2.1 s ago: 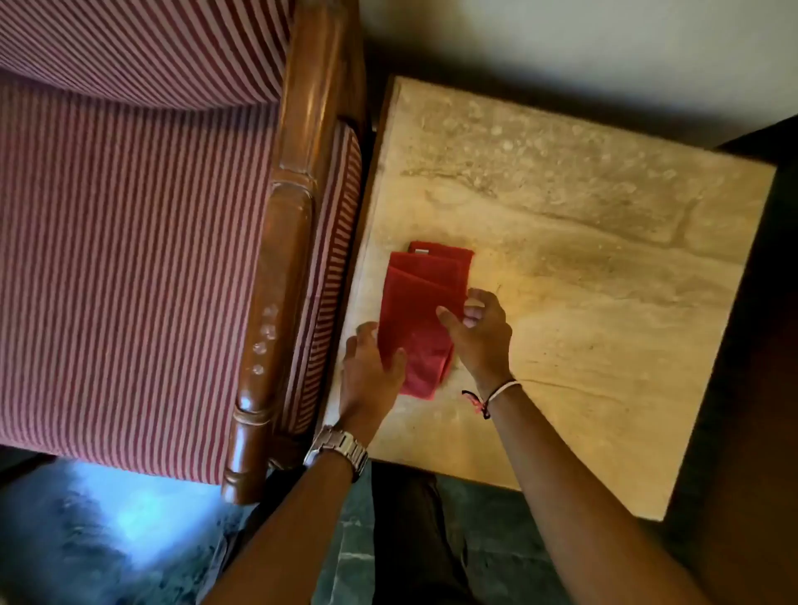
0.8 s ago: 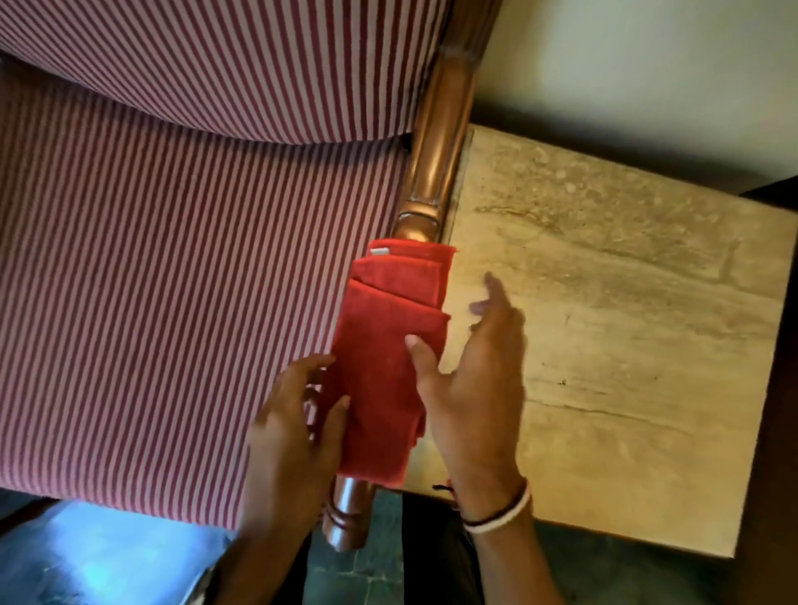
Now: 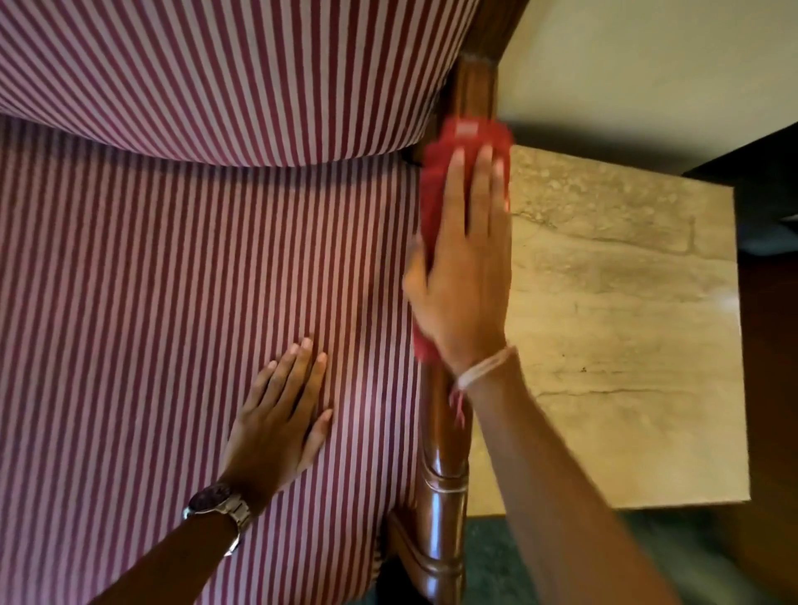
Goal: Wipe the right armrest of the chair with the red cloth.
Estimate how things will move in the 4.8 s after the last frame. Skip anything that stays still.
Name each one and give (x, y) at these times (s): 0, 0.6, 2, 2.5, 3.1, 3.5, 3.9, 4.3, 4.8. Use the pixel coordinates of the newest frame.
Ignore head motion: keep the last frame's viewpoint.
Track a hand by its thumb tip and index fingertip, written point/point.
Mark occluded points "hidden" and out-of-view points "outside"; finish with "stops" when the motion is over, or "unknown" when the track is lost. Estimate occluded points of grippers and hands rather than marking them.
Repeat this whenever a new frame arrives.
folded red cloth: (460, 240) (456, 314) (460, 233) (466, 203) (464, 234) (464, 229) (455, 334) (453, 373) (458, 385)
left hand: (321, 406)/(310, 355) (323, 402)/(310, 352) (324, 402)/(312, 352) (323, 403)/(307, 351) (324, 403)/(306, 352) (325, 403)/(307, 352) (325, 403)/(307, 350) (325, 403)/(307, 352) (404, 359)/(428, 369)
right hand: (422, 235)/(468, 159) (399, 310)/(456, 244) (439, 190)/(477, 132) (438, 160)/(474, 93) (430, 206)/(472, 141) (433, 204)/(471, 131) (414, 304)/(453, 235) (406, 353)/(446, 292) (489, 338)/(501, 311)

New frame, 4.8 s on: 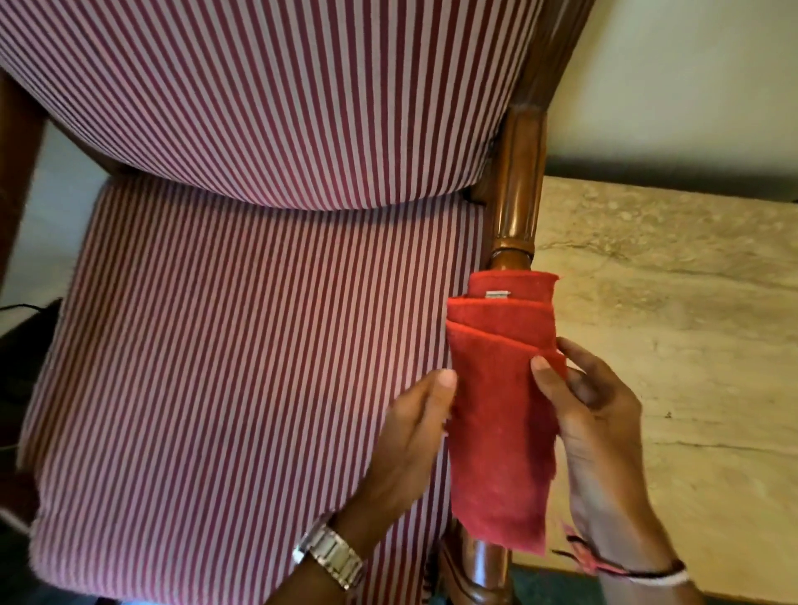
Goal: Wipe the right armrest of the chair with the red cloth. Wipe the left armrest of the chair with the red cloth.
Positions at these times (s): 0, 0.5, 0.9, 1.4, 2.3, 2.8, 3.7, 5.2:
folded red cloth: (504, 405) (271, 350) outside outside outside outside outside outside
left hand: (449, 374)/(476, 388) (244, 308)/(244, 306) outside outside (4, 193)/outside outside outside outside
right hand: (536, 362)/(552, 338) (308, 315)/(319, 275) outside (165, 356)/(195, 314) (170, 354)/(197, 311) (171, 355)/(199, 312) (169, 355)/(195, 311) (134, 339)/(168, 306)

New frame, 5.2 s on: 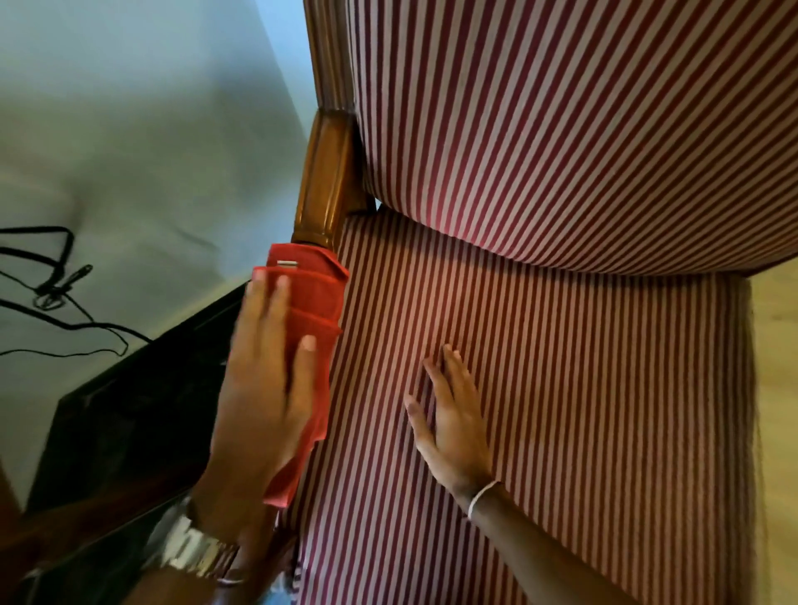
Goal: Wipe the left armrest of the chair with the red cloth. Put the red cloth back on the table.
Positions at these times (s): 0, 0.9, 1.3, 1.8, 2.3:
folded red cloth: (293, 372) (540, 433) outside outside outside
left hand: (308, 338)/(278, 281) (530, 427)/(514, 399) outside outside outside
right hand: (407, 398)/(425, 360) (562, 387)/(566, 363) outside outside outside

